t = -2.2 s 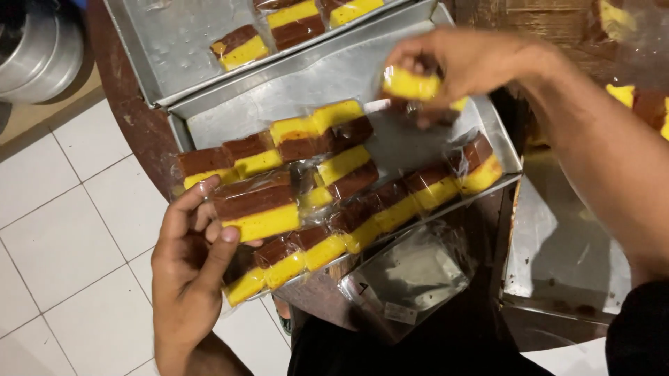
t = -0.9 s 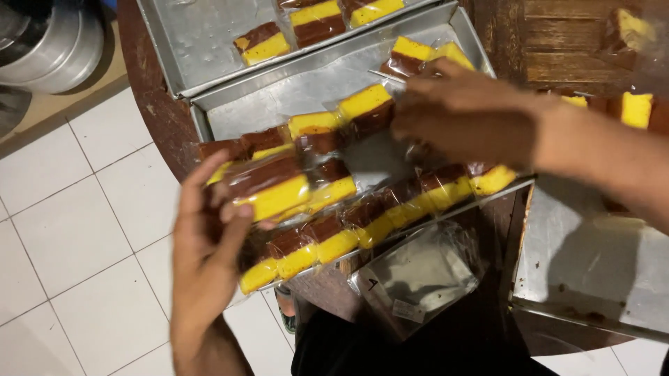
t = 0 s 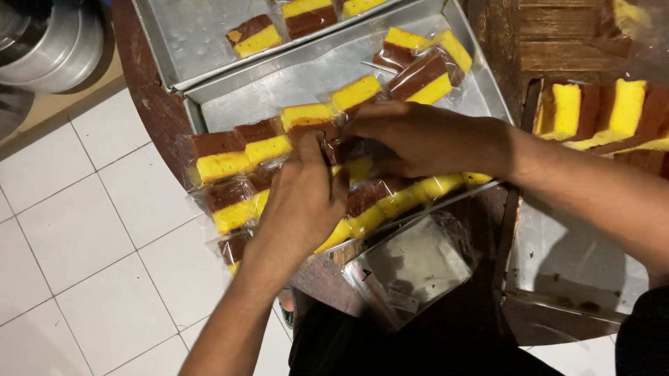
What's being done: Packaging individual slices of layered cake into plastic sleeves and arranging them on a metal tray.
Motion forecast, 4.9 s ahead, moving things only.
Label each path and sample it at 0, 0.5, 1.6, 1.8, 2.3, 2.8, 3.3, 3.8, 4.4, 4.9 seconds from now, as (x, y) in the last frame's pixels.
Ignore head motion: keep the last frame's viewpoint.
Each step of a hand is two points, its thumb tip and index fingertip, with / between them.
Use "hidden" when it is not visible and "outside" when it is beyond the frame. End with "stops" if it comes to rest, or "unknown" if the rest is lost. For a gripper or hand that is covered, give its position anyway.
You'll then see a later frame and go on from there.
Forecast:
wrapped yellow and brown cake slice: (421, 80) (421, 80) (427, 109) (421, 120) (385, 133) (356, 138) (350, 141) (397, 145) (386, 145) (394, 143)
left hand: (343, 175)/(329, 154) (352, 181)/(320, 152) (347, 169)/(347, 131) (359, 153)/(348, 112) (343, 132)/(343, 98) (285, 127)/(284, 107) (283, 143)/(276, 111) (353, 162)/(344, 115) (363, 181)/(364, 146) (364, 181)/(375, 134)
right hand: (369, 169)/(341, 150) (373, 165)/(338, 142) (435, 128)/(430, 102) (429, 128)/(412, 95) (412, 126)/(398, 93) (399, 140)/(387, 91) (385, 139)/(374, 93) (417, 127)/(403, 109) (400, 143)/(397, 133) (489, 182)/(437, 138)

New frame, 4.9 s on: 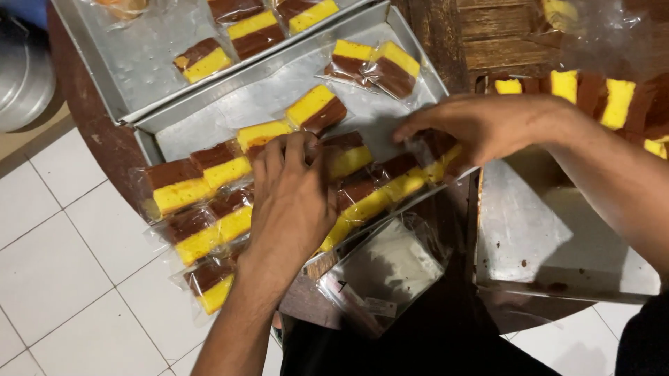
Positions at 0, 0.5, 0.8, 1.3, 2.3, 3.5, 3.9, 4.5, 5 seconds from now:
wrapped yellow and brown cake slice: (393, 69) (393, 69) (395, 67) (406, 73) (350, 140) (348, 142) (351, 145) (388, 198) (380, 210)
left hand: (326, 193)/(330, 146) (376, 192)/(395, 170) (358, 202)/(334, 156) (354, 185)/(331, 129) (297, 138)/(287, 118) (322, 139)/(301, 110) (310, 135)/(297, 112) (339, 192)/(340, 196) (332, 207)/(334, 199)
right hand: (447, 179)/(393, 142) (435, 148)/(403, 112) (398, 103)/(375, 33) (385, 102)/(400, 59) (380, 118)/(368, 107) (379, 157)/(371, 109) (380, 130)/(374, 108) (408, 220)/(439, 206) (436, 238)/(439, 235)

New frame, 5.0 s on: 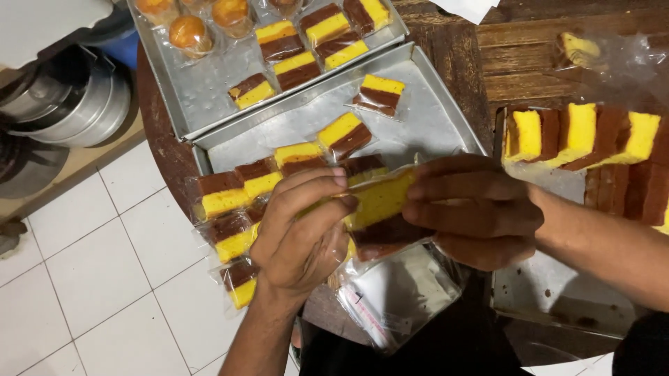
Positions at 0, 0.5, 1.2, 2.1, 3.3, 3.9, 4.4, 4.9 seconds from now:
wrapped yellow and brown cake slice: (385, 213) (392, 214) (401, 194) (364, 205) (385, 192) (369, 180) (390, 159) (399, 155)
left hand: (344, 207)/(346, 201) (342, 204)/(328, 187) (332, 236)/(325, 184) (349, 211)/(336, 189) (397, 227)/(365, 181) (360, 198)/(356, 195) (342, 204)/(331, 161) (341, 198)/(325, 166)
right hand: (435, 242)/(438, 240) (426, 238)/(436, 249) (436, 214)/(435, 216) (393, 232)/(380, 186) (399, 201)/(383, 162) (423, 191)/(385, 145) (415, 148)/(399, 125) (418, 149)/(402, 134)

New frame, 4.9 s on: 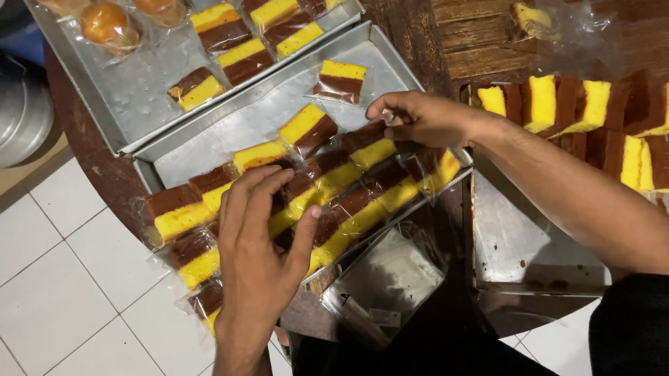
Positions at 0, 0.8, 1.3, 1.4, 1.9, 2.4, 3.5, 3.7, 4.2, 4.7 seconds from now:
wrapped yellow and brown cake slice: (340, 80) (340, 80) (333, 83) (333, 83) (331, 85) (319, 93) stops
wrapped yellow and brown cake slice with an orange streak: (261, 160) (261, 160) (261, 160) (261, 160) (261, 160) (262, 163) (239, 151) (231, 144) stops
left hand: (315, 207)/(291, 172) (286, 216)/(270, 181) (193, 245)/(163, 223) (170, 250)/(141, 234) (99, 261)/(78, 239) (178, 221)/(161, 194) (229, 166)/(214, 139) (215, 162)/(197, 151) (200, 167)/(189, 151) (202, 164)/(188, 153)
right hand: (387, 137)/(369, 123) (382, 150)/(357, 131) (362, 100)/(352, 82) (352, 100)/(346, 69) (352, 109)/(343, 56) (275, 180)/(237, 155) (244, 133)/(226, 158) (260, 152)/(229, 127) (263, 150)/(231, 113) (260, 144)/(232, 113)

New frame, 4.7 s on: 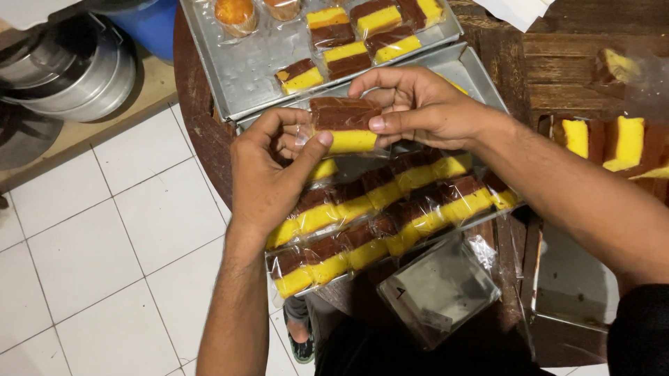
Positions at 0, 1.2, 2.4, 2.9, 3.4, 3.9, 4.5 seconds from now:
wrapped yellow and brown cake slice with an orange streak: (345, 124) (351, 111) (341, 156) stops
wrapped yellow and brown cake slice: (390, 128) (390, 128) (390, 128) (390, 128) (388, 128) (386, 128) (381, 110)
left hand: (327, 135)/(315, 123) (353, 159)/(314, 115) (323, 147)/(322, 146) (301, 136)/(305, 137) (315, 188)/(304, 141) (316, 171)/(301, 143) (335, 145)/(347, 95)
right hand: (373, 129)/(350, 99) (350, 178)/(373, 166) (343, 153)/(347, 148) (357, 139)/(341, 125) (355, 138)/(332, 133) (377, 136)/(352, 112) (394, 131)/(376, 87)

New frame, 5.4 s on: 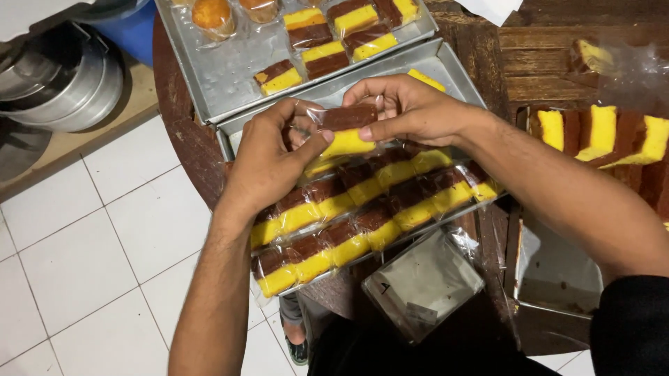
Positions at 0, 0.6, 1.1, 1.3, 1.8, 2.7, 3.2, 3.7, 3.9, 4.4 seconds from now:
wrapped yellow and brown cake slice: (346, 129) (351, 105) (314, 102) (327, 108) (350, 134) (348, 130) (355, 124) (352, 104) (350, 96) (350, 109)
left hand: (331, 134)/(324, 121) (346, 146)/(327, 82) (310, 121)/(297, 97) (325, 131)/(303, 101) (321, 140)/(310, 128) (337, 123)/(336, 119) (369, 123)/(354, 102) (330, 91)/(323, 85) (320, 81)/(315, 82) (306, 74)/(294, 70)
right hand: (362, 140)/(347, 114) (350, 99)/(356, 69) (347, 107)/(340, 85) (351, 117)/(338, 92) (368, 124)/(355, 113) (358, 104)/(354, 94) (358, 94)/(362, 97) (381, 110)/(371, 95) (379, 97)/(373, 89) (376, 93)/(378, 89)

